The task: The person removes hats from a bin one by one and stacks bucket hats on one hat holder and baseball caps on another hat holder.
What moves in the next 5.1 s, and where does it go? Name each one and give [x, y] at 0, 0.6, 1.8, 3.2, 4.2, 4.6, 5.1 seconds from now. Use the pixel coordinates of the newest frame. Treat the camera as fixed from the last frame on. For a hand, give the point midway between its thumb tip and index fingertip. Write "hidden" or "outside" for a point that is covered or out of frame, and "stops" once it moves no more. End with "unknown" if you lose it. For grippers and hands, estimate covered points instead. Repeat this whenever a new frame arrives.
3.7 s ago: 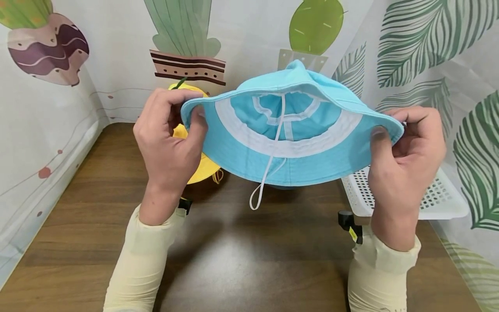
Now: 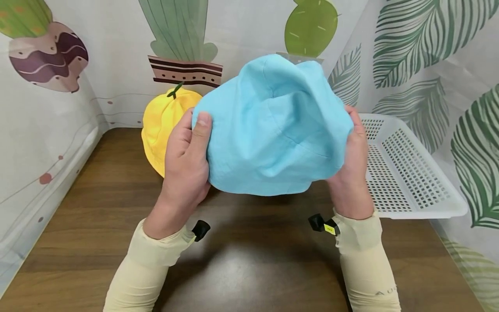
light blue bucket hat: [271, 128] [235, 121] [190, 108] [178, 116] [181, 128] [183, 131] [183, 132]
left hand: [211, 112] [174, 100] [131, 90] [129, 106] [135, 123] [136, 130] [137, 131]
right hand: [330, 110] [297, 111] [245, 105] [222, 121] [220, 133] stops

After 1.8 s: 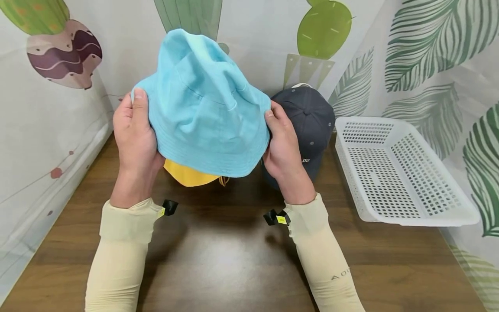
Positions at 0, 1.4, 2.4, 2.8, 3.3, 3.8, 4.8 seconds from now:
light blue bucket hat: [203, 108] [189, 115] [191, 127] [193, 130] [193, 131] [193, 130] hidden
left hand: [146, 90] [141, 105] [147, 121] [147, 128] stops
right hand: [257, 106] [232, 121] [229, 133] stops

